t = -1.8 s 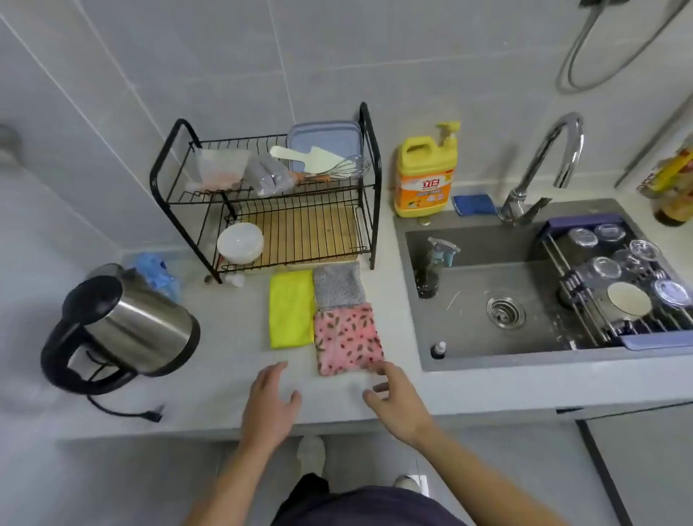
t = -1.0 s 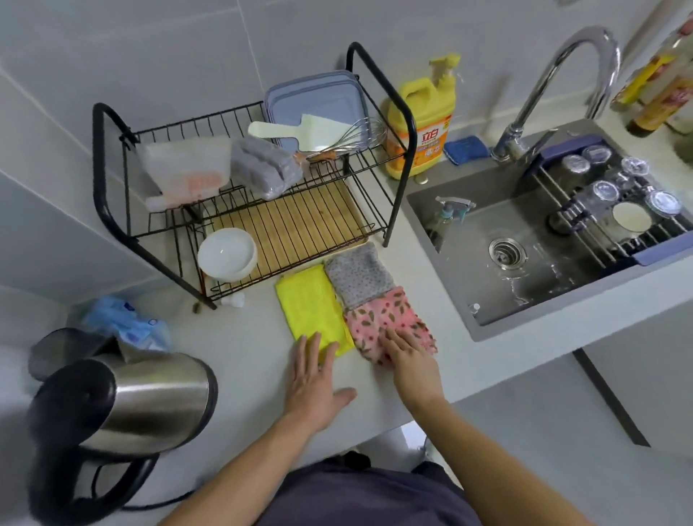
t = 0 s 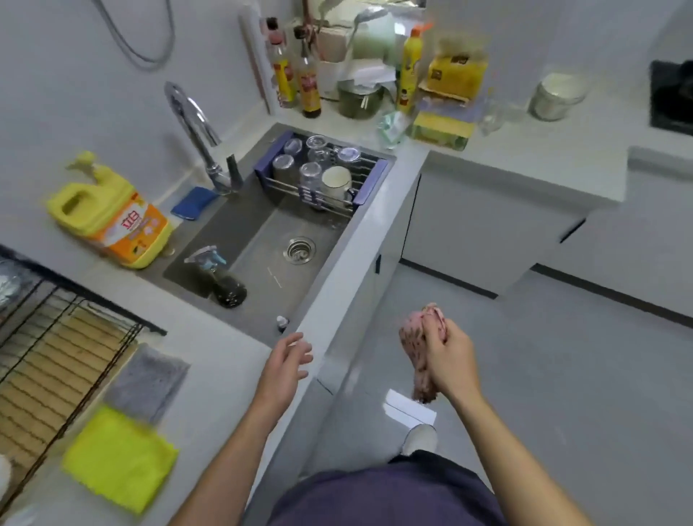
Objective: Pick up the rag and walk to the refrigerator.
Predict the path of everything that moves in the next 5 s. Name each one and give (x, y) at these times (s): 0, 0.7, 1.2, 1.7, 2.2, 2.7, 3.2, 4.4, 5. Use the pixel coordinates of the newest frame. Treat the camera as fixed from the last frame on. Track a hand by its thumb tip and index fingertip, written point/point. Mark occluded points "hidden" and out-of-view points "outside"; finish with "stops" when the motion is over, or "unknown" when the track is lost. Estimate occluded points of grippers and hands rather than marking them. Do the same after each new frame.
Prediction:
pink patterned rag: (418, 347) (647, 360) (683, 342) outside outside outside outside hidden hidden
left hand: (302, 343)/(306, 336) (515, 266)/(517, 270) (582, 218)/(586, 225) (664, 239)/(664, 244) outside outside outside unknown
right hand: (430, 314)/(429, 338) (672, 341)/(653, 351) outside outside outside outside outside unknown

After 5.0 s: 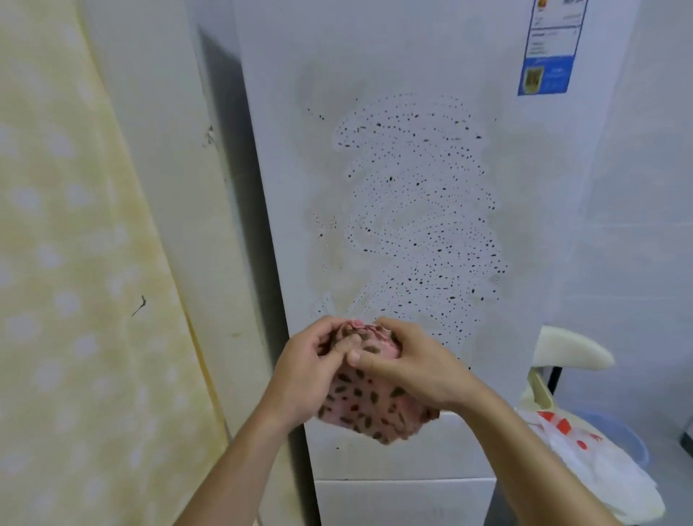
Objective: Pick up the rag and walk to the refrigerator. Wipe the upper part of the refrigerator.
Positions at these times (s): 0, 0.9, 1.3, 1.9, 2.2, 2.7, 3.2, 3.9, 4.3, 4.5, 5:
pink patterned rag: (368, 390) (366, 142) (277, 112) (262, 55) (272, 148) (271, 53) (277, 121) (271, 115) (262, 38) (266, 110) (307, 15)
left hand: (358, 332)/(364, 329) (248, 159)/(254, 151) (191, 98)/(167, 61) (197, 98)/(167, 58) (203, 88)/(176, 40) (206, 97)/(176, 40) stops
right hand: (350, 353)/(371, 356) (378, 85)/(368, 99) (292, 103)/(294, 74) (237, 71)/(257, 1) (257, 161)/(264, 110) (238, 79)/(250, 5) (262, 136)/(261, 84) (255, 131)/(240, 88) (232, 54)/outside (248, 125)/(240, 92) (290, 24)/outside

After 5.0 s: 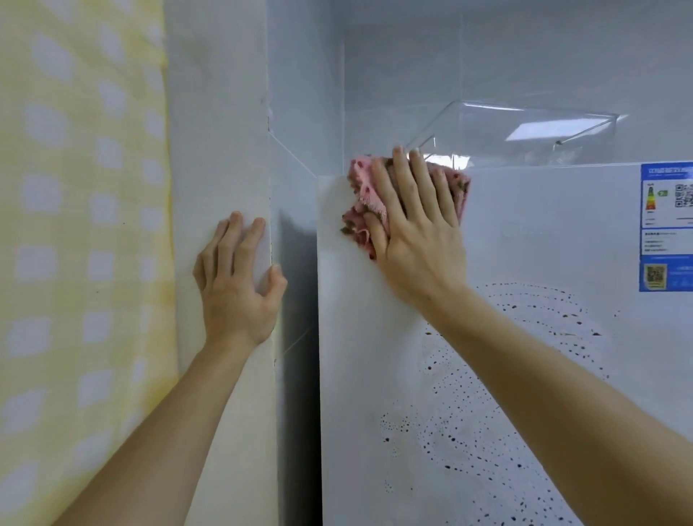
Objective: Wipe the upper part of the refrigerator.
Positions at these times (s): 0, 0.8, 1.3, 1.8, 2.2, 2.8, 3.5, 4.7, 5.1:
pink patterned rag: (392, 203) (455, 264) (513, 197) (568, 191) (552, 287) (602, 276) (664, 313) (679, 236) (535, 326)
left hand: (272, 264)/(255, 218) (371, 255)/(368, 217) (382, 254)/(373, 208) (394, 253)/(386, 206) (406, 255)/(398, 210) (424, 259)/(419, 213) (467, 263)/(468, 217) (470, 262)/(467, 215) (472, 267)/(471, 216)
right hand: (374, 210)/(383, 158) (435, 281)/(440, 228) (487, 210)/(510, 152) (545, 198)/(569, 143) (530, 300)/(539, 242) (579, 291)/(594, 237) (651, 320)/(651, 271) (669, 247)/outside (526, 339)/(524, 294)

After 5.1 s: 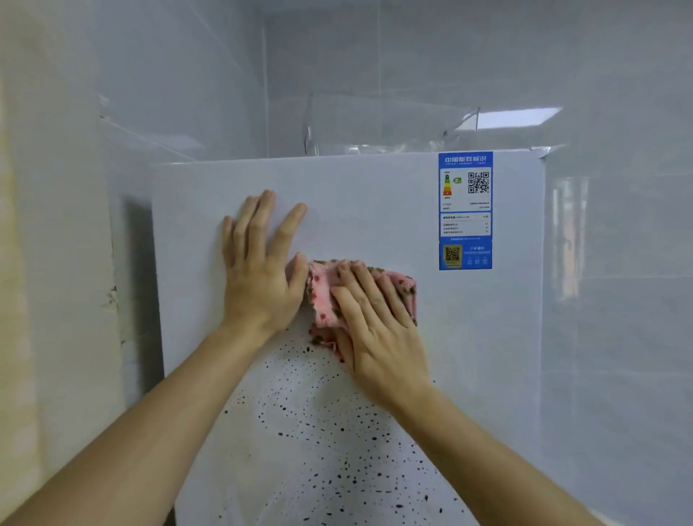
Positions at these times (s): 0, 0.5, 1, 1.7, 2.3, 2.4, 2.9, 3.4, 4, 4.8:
pink patterned rag: (349, 304) (277, 247) (297, 221) (209, 282) (181, 369) (184, 387) (193, 305) (240, 276) (256, 355) (304, 316)
left hand: (296, 251)/(294, 203) (220, 260)/(224, 214) (194, 267)/(203, 228) (121, 279)/(121, 236) (113, 282)/(89, 236) (111, 281)/(89, 235) (113, 284)/(91, 238) (114, 283)/(90, 235) (157, 293)/(143, 246) (221, 303)/(218, 255)
right hand: (340, 315)/(342, 275) (271, 259)/(281, 214) (288, 231)/(295, 188) (223, 291)/(199, 244) (189, 389)/(159, 348) (207, 401)/(174, 370) (206, 319)/(195, 305) (254, 279)/(242, 263) (257, 364)/(253, 355) (314, 318)/(303, 304)

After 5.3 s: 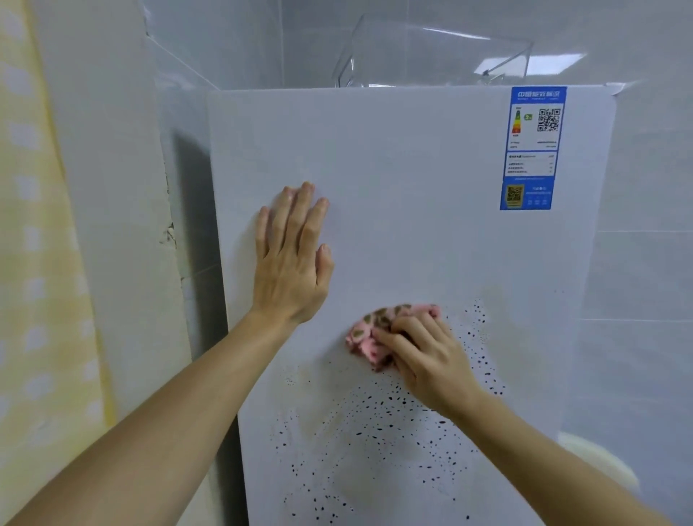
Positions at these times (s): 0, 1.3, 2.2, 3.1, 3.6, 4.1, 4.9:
pink patterned rag: (384, 331) (471, 179) (490, 303) (510, 360) (513, 254) (494, 222) (456, 190)
left hand: (317, 241)/(314, 194) (369, 241)/(377, 190) (394, 244)/(400, 193) (400, 248)/(410, 196) (402, 247)/(410, 197) (373, 241)/(370, 198) (310, 238)/(305, 195)
right hand: (391, 340)/(382, 329) (485, 189)/(482, 171) (503, 308)/(493, 283) (521, 366)/(518, 344) (525, 255)/(522, 233) (514, 220)/(509, 207) (478, 187)/(473, 182)

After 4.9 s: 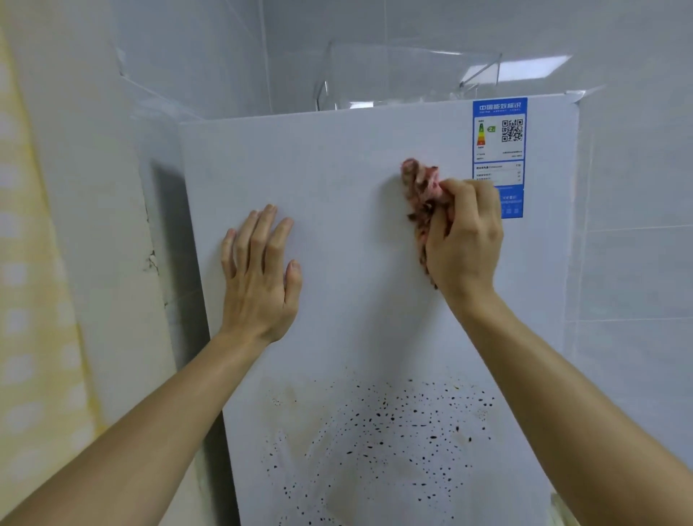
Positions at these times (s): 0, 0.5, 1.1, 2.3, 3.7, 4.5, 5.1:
pink patterned rag: (428, 204) (362, 292) (269, 344) (492, 222) (283, 259) (239, 287) (212, 437)
left hand: (287, 259)/(281, 217) (269, 268)/(263, 226) (231, 301)/(238, 250) (259, 287)/(240, 250) (192, 305)/(181, 258) (177, 307)/(150, 263) (169, 324)/(144, 280)
right hand: (448, 201)/(444, 195) (381, 279)/(376, 270) (289, 330)/(283, 332) (508, 240)/(510, 220) (304, 241)/(304, 243) (255, 269)/(252, 268) (225, 430)/(223, 421)

